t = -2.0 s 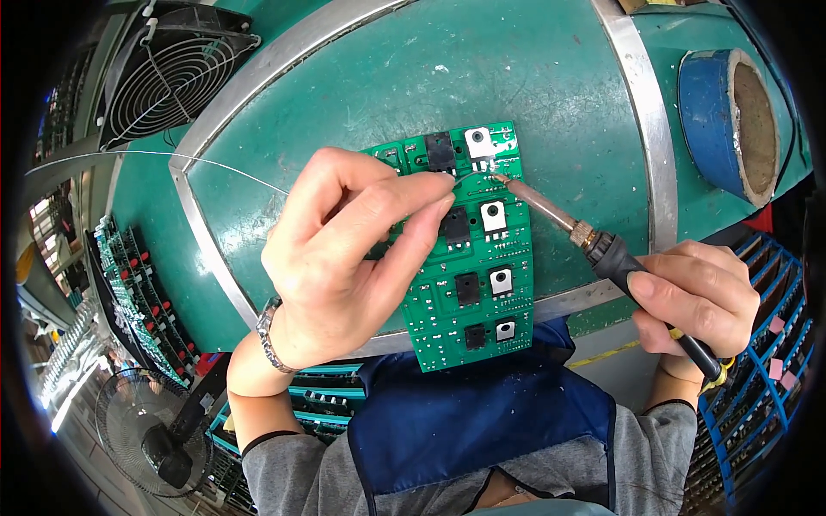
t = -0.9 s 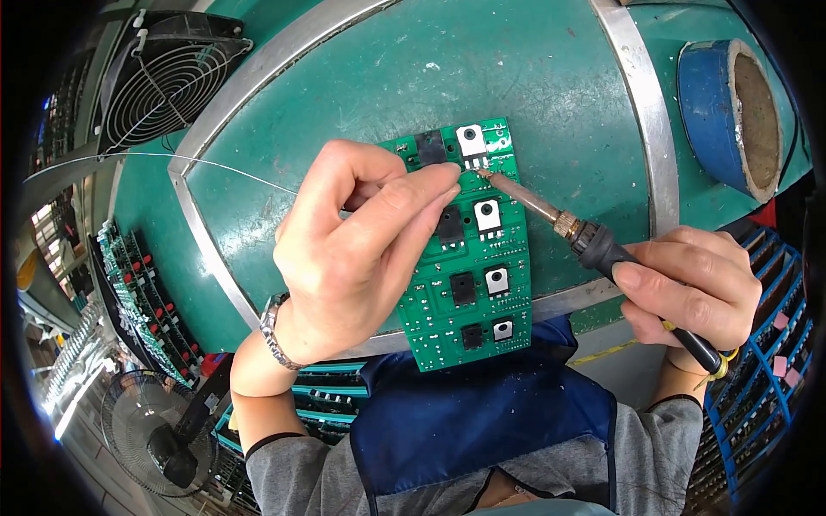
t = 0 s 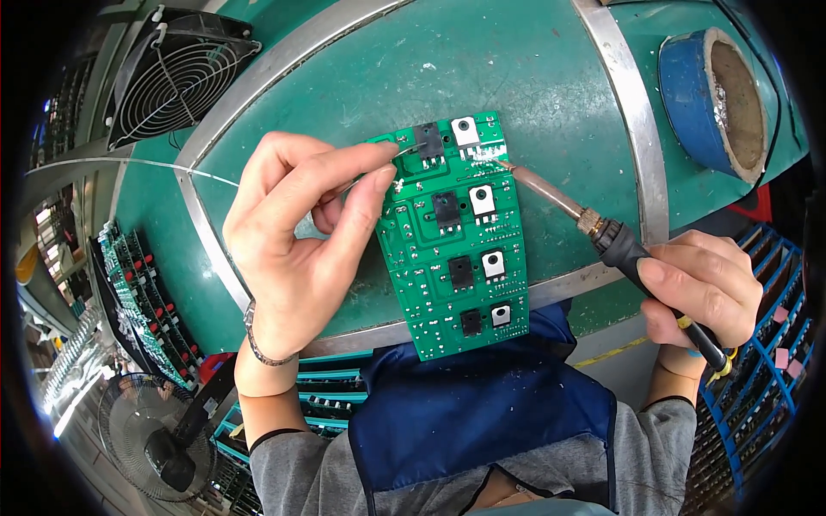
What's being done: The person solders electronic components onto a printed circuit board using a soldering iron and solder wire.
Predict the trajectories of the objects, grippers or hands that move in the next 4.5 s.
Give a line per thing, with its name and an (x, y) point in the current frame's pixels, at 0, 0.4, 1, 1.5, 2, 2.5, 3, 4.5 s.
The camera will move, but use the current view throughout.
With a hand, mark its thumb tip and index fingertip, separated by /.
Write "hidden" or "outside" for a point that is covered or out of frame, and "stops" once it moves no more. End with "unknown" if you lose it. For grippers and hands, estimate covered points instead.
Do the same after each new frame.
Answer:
soldering iron: (618, 244) (651, 279) (545, 244) (537, 247) (537, 248) (562, 246) (540, 241) (562, 235)
solder wire: (232, 182) (211, 201) (229, 203) (247, 198) (234, 195) (254, 201) (236, 200) (254, 196)
left hand: (379, 178)/(382, 150) (369, 185)/(371, 165) (376, 194)/(375, 172) (391, 196)/(395, 173) (376, 188)/(378, 163) (399, 198)/(402, 175) (376, 184)/(378, 168) (400, 190)/(405, 162)
right hand: (628, 310)/(640, 268) (649, 348)/(682, 294) (575, 300)/(572, 262) (564, 296)/(557, 274) (564, 294)/(557, 273) (579, 298)/(587, 266) (565, 289)/(562, 260) (587, 283)/(584, 254)

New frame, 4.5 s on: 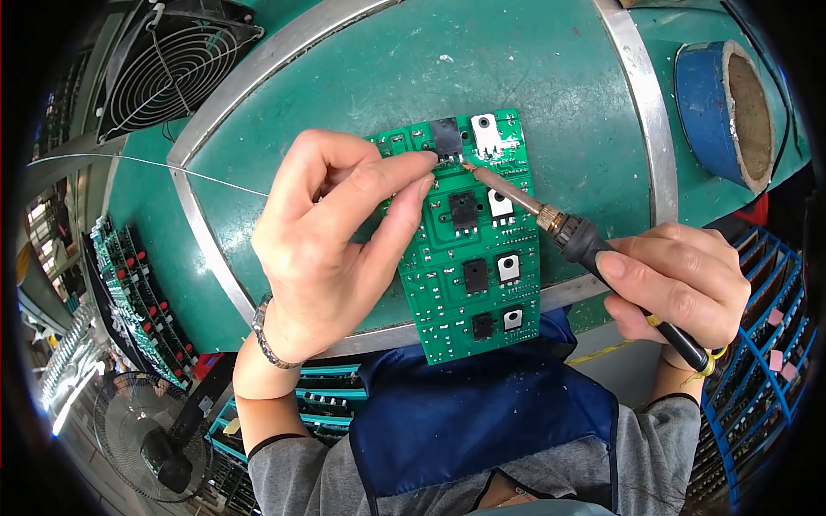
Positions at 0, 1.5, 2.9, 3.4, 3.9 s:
soldering iron: (580, 240) (595, 237) (611, 236) (606, 234) (606, 232)
solder wire: (256, 192) (276, 182) (283, 181) (284, 181) (290, 179)
left hand: (412, 187)/(420, 159) (437, 185)/(447, 157) (438, 187)/(460, 164) (438, 187)/(460, 160) (443, 188)/(466, 161)
right hand: (601, 287)/(605, 261) (610, 305)/(621, 259) (627, 305)/(639, 255) stops

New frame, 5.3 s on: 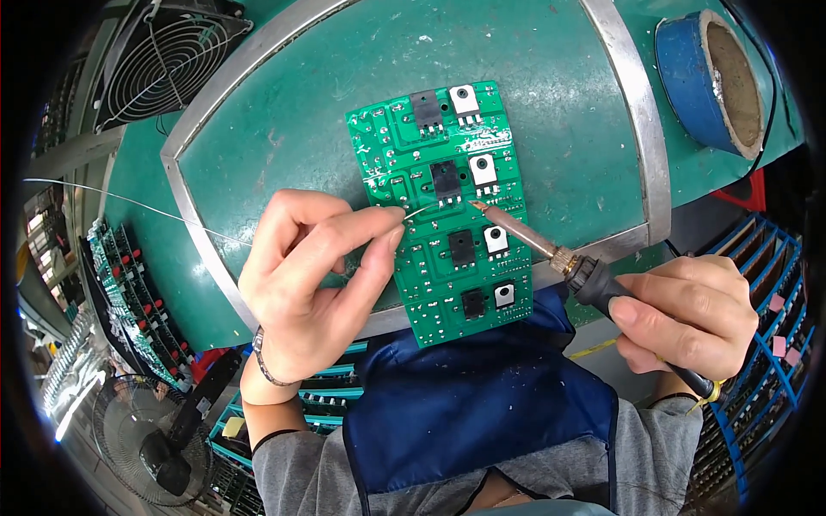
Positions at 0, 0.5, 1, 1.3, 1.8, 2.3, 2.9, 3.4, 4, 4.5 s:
green printed circuit board: (445, 206) (445, 206) (445, 206) (441, 203) (445, 243) (446, 268) (444, 266) (429, 222) (430, 230) (362, 239)
soldering iron: (592, 281) (582, 285) (701, 237) (754, 195) (723, 189) (592, 72) (575, 66) (592, 83) (676, 184) (687, 251)
solder wire: (228, 237) (231, 236) (202, 209) (223, 185) (210, 198) (210, 201) (215, 204) (219, 192) (252, 174) (252, 174)
left hand: (384, 235)/(390, 213) (381, 235)/(383, 216) (348, 188)/(331, 145) (381, 137)/(371, 103) (370, 180)/(370, 123) (370, 207)/(368, 150) (367, 200)/(367, 146) (362, 146)/(361, 113) (395, 245)/(315, 134) (373, 309)/(374, 201)
right hand: (611, 330)/(617, 311) (602, 330)/(605, 314) (700, 326)/(731, 264) (760, 226)/(767, 200) (725, 318)/(722, 216) (527, 211)/(597, 102) (525, 196)/(575, 89) (568, 180)/(593, 108) (702, 264)/(707, 195) (715, 332)/(716, 246)

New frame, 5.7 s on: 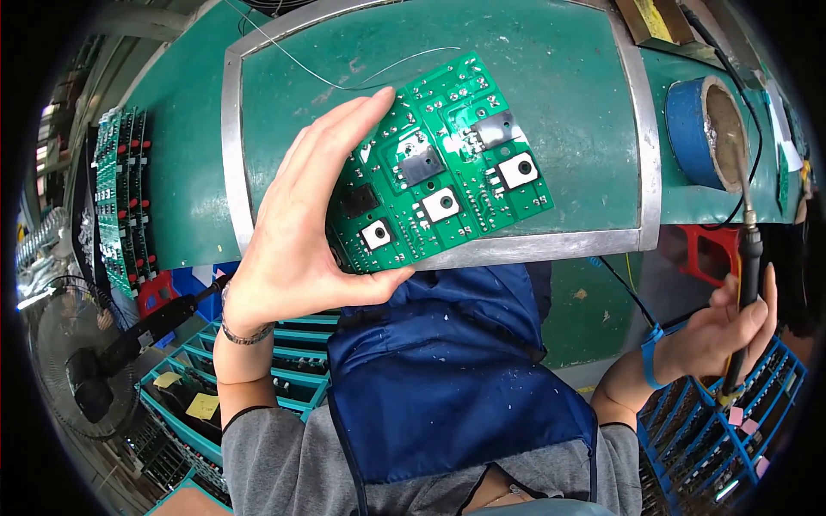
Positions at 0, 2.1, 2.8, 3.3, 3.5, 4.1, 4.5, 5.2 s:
soldering iron: (750, 248) (622, 300) (620, 297) (744, 245) (743, 225) (742, 230) (739, 270) (595, 281)
solder wire: (330, 84) (330, 84) (330, 84) (330, 84) (330, 84) (330, 84) (300, 89) (300, 222)
left hand: (393, 260)/(393, 100) (374, 243)/(432, 115) unknown
right hand: (761, 301)/(768, 267) (670, 357)/(654, 301) (673, 354)/(652, 299) (758, 299)/(756, 262) (755, 259)/(752, 237) (765, 272)/(761, 247) (757, 326)/(754, 283) (639, 312)/(625, 285)

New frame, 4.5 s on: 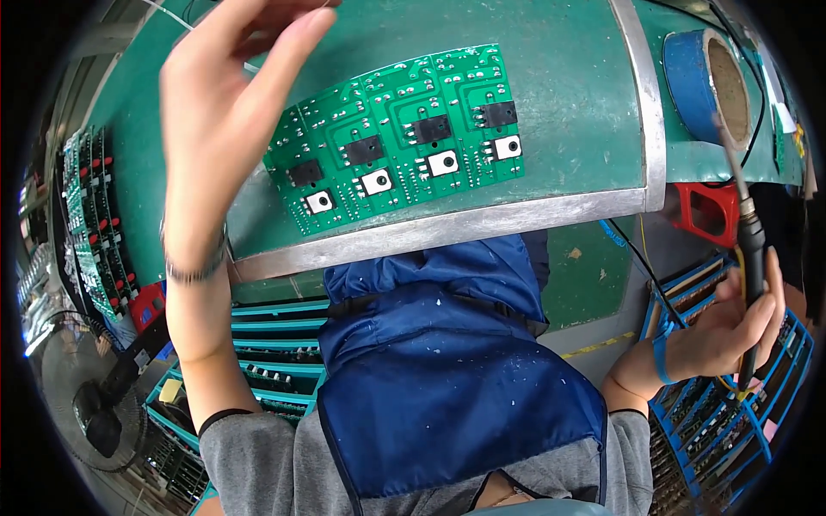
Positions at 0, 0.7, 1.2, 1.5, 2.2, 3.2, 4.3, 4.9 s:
green printed circuit board: (398, 133) (398, 133) (398, 133) (398, 133) (398, 133) (395, 130) (405, 104) (421, 109)
soldering iron: (751, 236) (607, 252) (594, 243) (589, 239) (599, 244) (751, 194) (742, 203) (739, 191)
solder wire: (248, 66) (265, 212) (279, 204) (280, 205) (278, 205) (223, 147) (211, 132) (213, 170)
left hand: (323, 34)/(316, 10) (415, 240)/(430, 213) (421, 219)/(438, 193) (422, 218)/(439, 195) (418, 218)/(435, 191) (370, 204)/(357, 72) (402, 199)/(354, 56) (382, 225)/(346, 76)
right hand: (772, 298)/(766, 251) (660, 287)/(640, 255) (647, 275)/(628, 246) (647, 271)/(624, 236) (654, 278)/(634, 248) (768, 235)/(764, 208) (758, 255)/(754, 221) (760, 245)/(752, 208)

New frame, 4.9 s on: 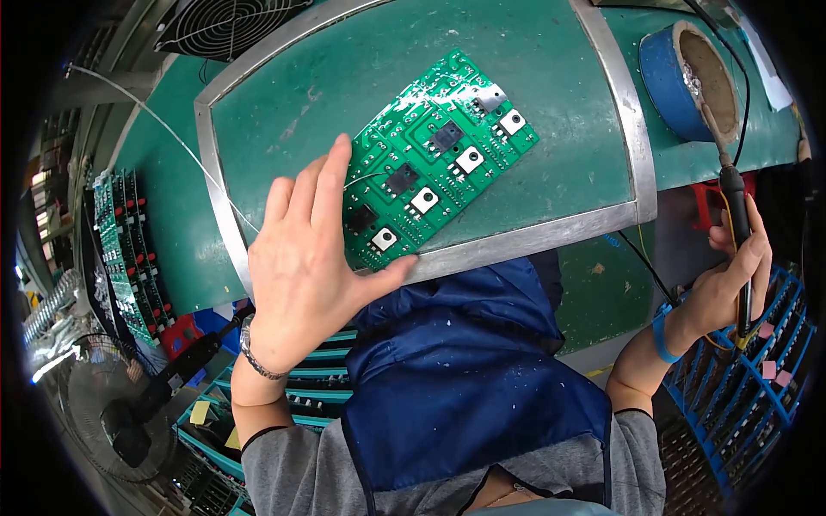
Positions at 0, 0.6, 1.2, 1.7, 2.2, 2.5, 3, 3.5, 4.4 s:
green printed circuit board: (417, 157) (466, 182) (479, 197) stops
soldering iron: (733, 186) (595, 153) (634, 249) (582, 272) (571, 261) (570, 261) (575, 268) (580, 267) (567, 268)
solder wire: (245, 219) (277, 252) (298, 165) (297, 179) (299, 168) (303, 164) (297, 154) (298, 163) (296, 165)
left hand: (394, 260)/(349, 136) (443, 307)/(410, 184) (418, 215)/(442, 187) (421, 221)/(431, 194) (420, 217)/(430, 191) (423, 215)/(433, 189) (415, 210)/(424, 180) (419, 219)/(429, 192) (418, 215)/(428, 189)
right hand: (759, 237)/(749, 200) (574, 234)/(597, 179) (643, 321)/(664, 264) (593, 318)/(601, 292) (586, 309)/(593, 284) (583, 328)/(590, 285) (591, 333)/(600, 290) (595, 314)/(605, 288) (581, 332)/(594, 290)

